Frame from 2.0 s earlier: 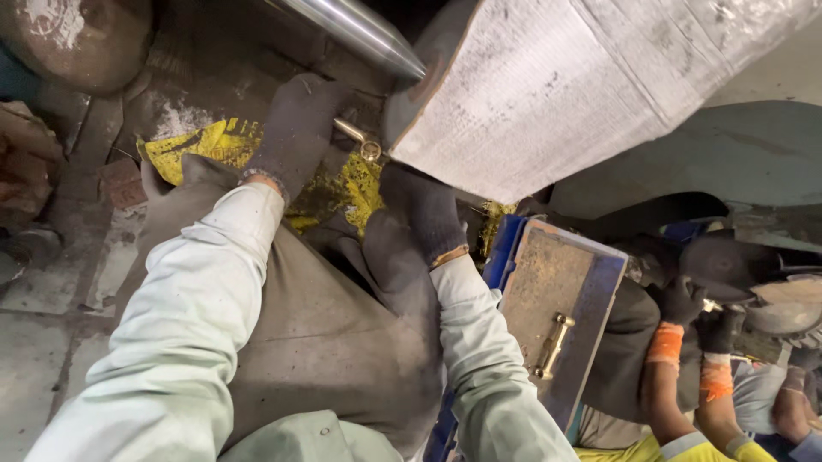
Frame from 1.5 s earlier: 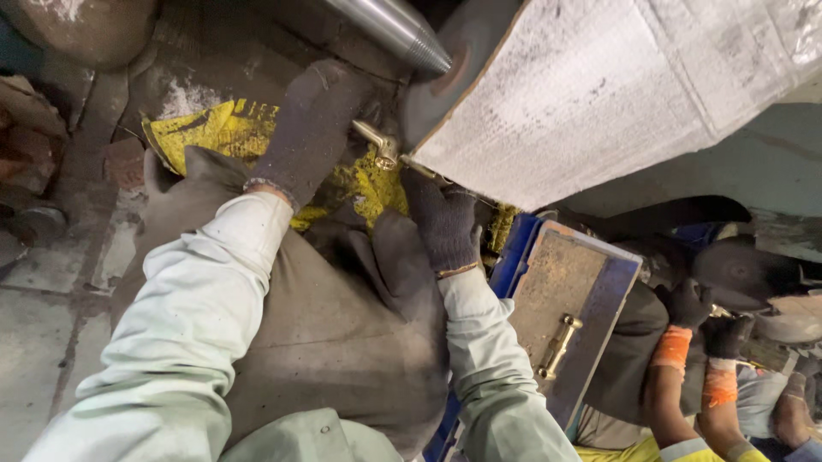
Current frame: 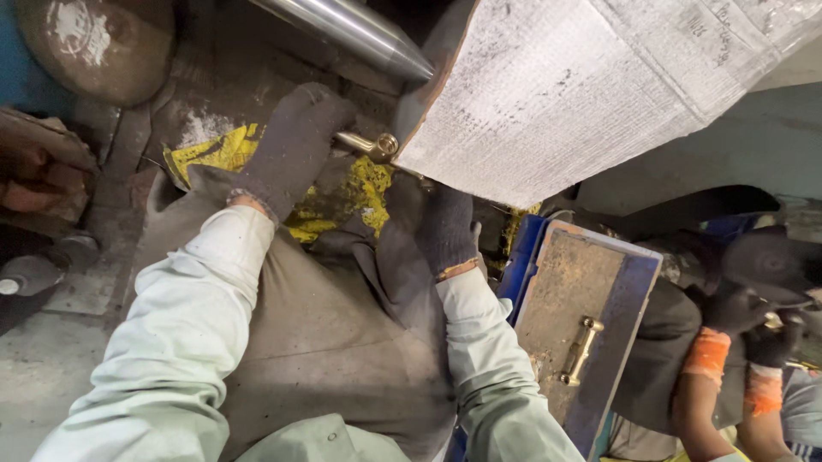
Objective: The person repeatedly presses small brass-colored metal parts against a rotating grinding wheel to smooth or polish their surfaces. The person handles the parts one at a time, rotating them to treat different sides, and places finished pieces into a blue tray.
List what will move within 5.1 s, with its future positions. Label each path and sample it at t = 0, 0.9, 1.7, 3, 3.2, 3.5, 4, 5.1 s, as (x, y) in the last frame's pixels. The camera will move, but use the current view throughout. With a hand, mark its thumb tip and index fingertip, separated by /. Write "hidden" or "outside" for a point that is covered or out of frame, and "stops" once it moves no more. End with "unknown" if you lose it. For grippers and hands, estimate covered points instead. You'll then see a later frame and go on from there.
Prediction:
left hand: (340, 115)/(350, 115) (343, 102)/(350, 98) (345, 100)/(350, 110) (344, 116)/(351, 105) (347, 100)/(351, 101) (347, 97)/(351, 101) (350, 97)/(358, 101) (350, 98)/(354, 110)
right hand: (407, 186)/(420, 159) (418, 175)/(423, 150) (423, 177)/(436, 154) (432, 183)/(430, 161) (439, 190)/(437, 165) (417, 178)/(418, 159) (429, 178)/(436, 156) (405, 175)/(428, 157)

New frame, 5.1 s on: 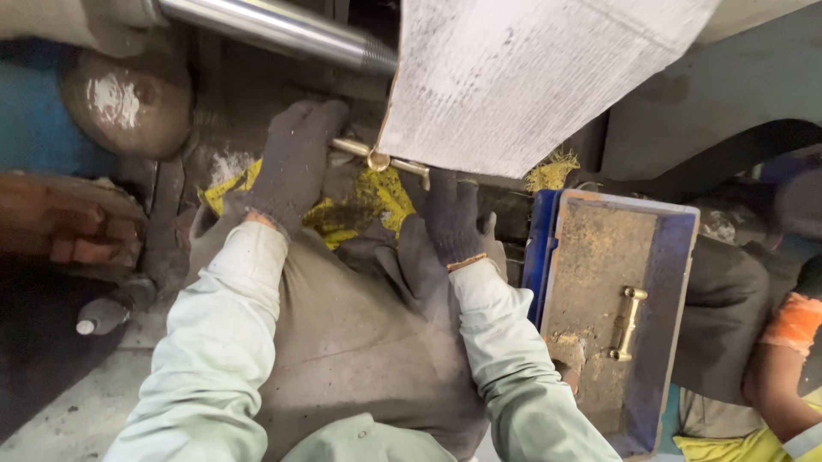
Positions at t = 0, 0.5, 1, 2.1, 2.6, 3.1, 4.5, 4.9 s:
brass pipe fitting: (378, 158) (374, 152) (369, 155) (372, 158) (369, 162) (359, 158) (374, 222) (440, 340)
left hand: (334, 112)/(342, 122) (336, 141)/(338, 118) (339, 157)/(336, 117) (327, 118)/(332, 111) (342, 143)/(340, 121) (342, 139)/(341, 120) (323, 152)/(349, 164) (445, 244)/(462, 233)
right hand: (409, 176)/(428, 154) (420, 182)/(418, 157) (420, 183)/(423, 163) (408, 173)/(423, 154) (406, 178)/(418, 157) (407, 181)/(418, 154) (424, 273)/(423, 244) (408, 438)/(433, 395)

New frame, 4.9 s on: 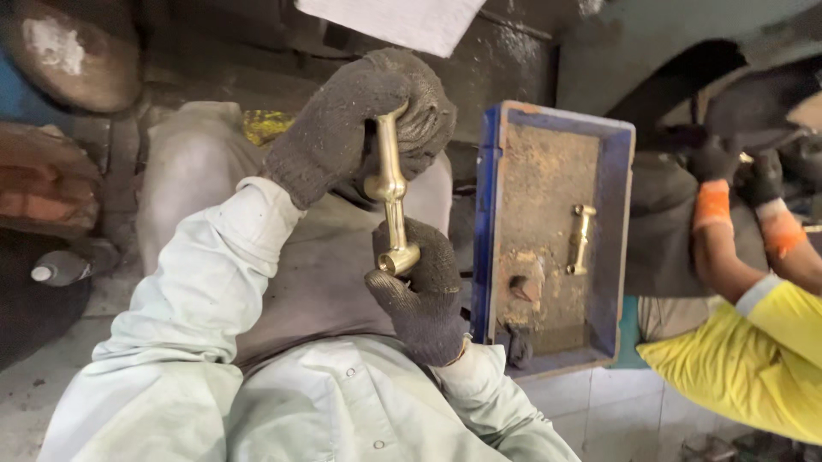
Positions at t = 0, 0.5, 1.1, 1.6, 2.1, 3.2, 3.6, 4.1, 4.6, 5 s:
brass pipe fitting: (389, 187) (440, 207) (458, 205) (455, 213) (455, 212) (328, 68) (316, 25) (312, 40) (310, 42) (298, 34)
left hand: (382, 98)/(399, 95) (451, 107)/(461, 110) (479, 111)/(483, 119) (502, 119)/(462, 147) (490, 116)/(455, 141) (266, 57)/(268, 56) (251, 26)/(253, 24) (257, 82)/(255, 38) (262, 58)/(262, 37) (255, 31)/(254, 27)
right hand: (368, 274)/(388, 235) (391, 287)/(425, 243) (444, 280)/(412, 285) (449, 279)/(403, 264) (452, 270)/(408, 260) (339, 115)/(355, 98) (331, 80)/(337, 79) (333, 79)/(335, 77) (328, 90)/(334, 78) (329, 82)/(326, 53)

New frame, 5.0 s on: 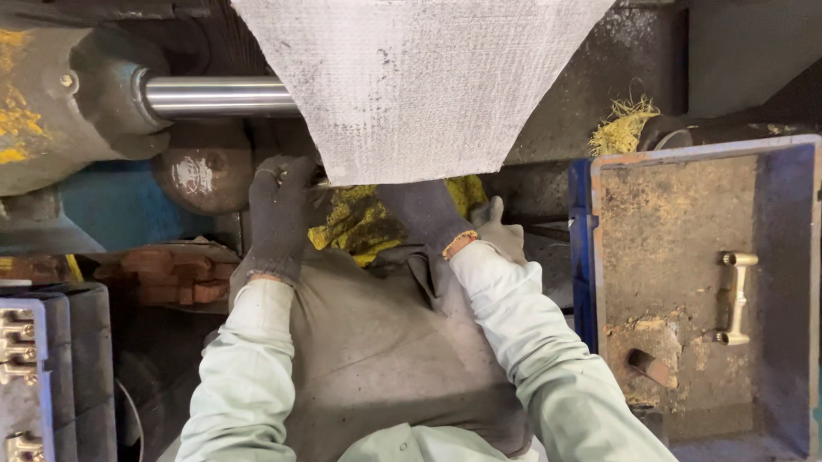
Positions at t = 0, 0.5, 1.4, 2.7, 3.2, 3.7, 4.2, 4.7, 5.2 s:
brass pipe fitting: (326, 185) (339, 174) (347, 185) (650, 244) (740, 303) (630, 391) stops
left hand: (303, 164)/(304, 155) (302, 158)/(308, 156) (309, 174)/(314, 166) (336, 323)/(349, 273) (416, 412)/(416, 325) (427, 404)/(407, 374) (374, 378)/(379, 356) (250, 324)/(233, 300) (116, 406)/(110, 401)
right hand: (383, 175)/(376, 149) (383, 177)/(384, 152) (378, 179)/(380, 160) (699, 272)/(661, 261) (720, 277)/(659, 275) (407, 361)/(406, 363) outside/(362, 443) (533, 328)/(529, 323) (537, 222)/(525, 258)

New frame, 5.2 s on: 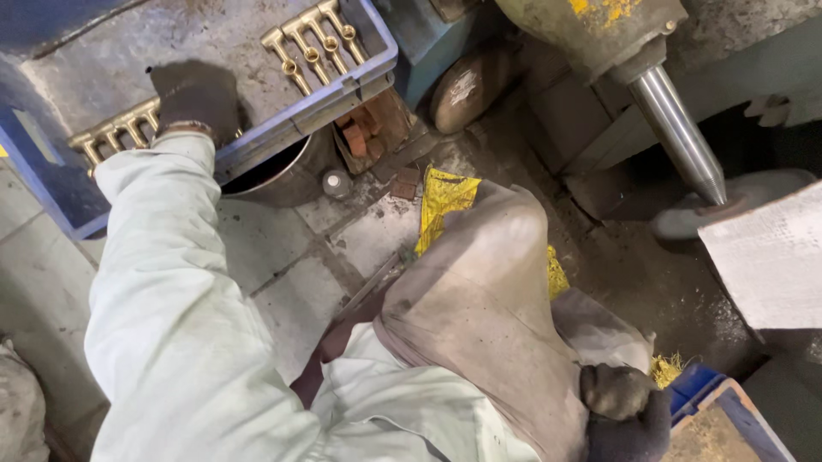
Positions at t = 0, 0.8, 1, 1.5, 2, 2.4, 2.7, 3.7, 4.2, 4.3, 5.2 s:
brass pipe fitting: hidden (216, 32) (269, 52) (535, 296) (563, 334) (546, 335) (530, 313) (537, 328) (524, 347) (524, 352) (535, 353)
left hand: (222, 108)/(219, 97) (232, 41)/(229, 26) (282, 82)/(287, 57) (524, 299)/(528, 305) (521, 358)/(571, 324) (550, 396)/(588, 353) (548, 368)/(569, 339) (518, 339)/(546, 326) (510, 349)/(516, 338) (510, 352)/(519, 342) (492, 409)/(523, 376)
right hand: (659, 393)/(627, 401) (664, 372)/(631, 366) (617, 359)/(607, 348) (514, 357)/(557, 329) (536, 378)/(541, 361) (507, 369)/(516, 346) (520, 368)/(518, 343) (572, 393)/(569, 375) (560, 384)/(567, 356) (561, 382)/(565, 357) (585, 337)/(587, 322)

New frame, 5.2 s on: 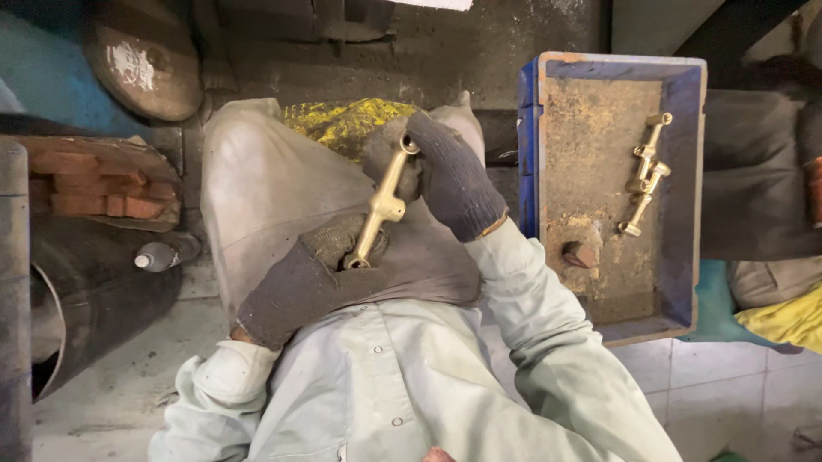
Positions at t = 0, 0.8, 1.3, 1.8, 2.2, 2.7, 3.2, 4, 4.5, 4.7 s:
brass pipe fitting: (384, 204) (378, 196) (363, 198) (363, 206) (363, 203) (263, 207) (308, 110) (327, 77) hidden hidden
reddish-brown polishing compound block: (581, 254) (581, 254) (581, 254) (581, 254) (581, 254) (581, 254) (577, 246) (378, 73) (345, 61) (346, 56)
left hand: (378, 284)/(381, 233) (376, 269)/(374, 217) (326, 229)/(332, 204) (310, 175)/(322, 171) (290, 206)/(302, 183) (333, 232)/(335, 214) (286, 115)/(284, 108) (297, 79)/(295, 82) (311, 82)/(310, 80) (308, 66)/(308, 69)
right hand: (419, 143)/(407, 131) (417, 119)/(404, 128) (431, 152)/(418, 142) (430, 213)/(410, 202) (427, 209)/(407, 206) (395, 228)/(390, 219) (570, 247)/(580, 244) (368, 83)/(371, 84) (336, 71)/(337, 71) (341, 64)/(339, 63)

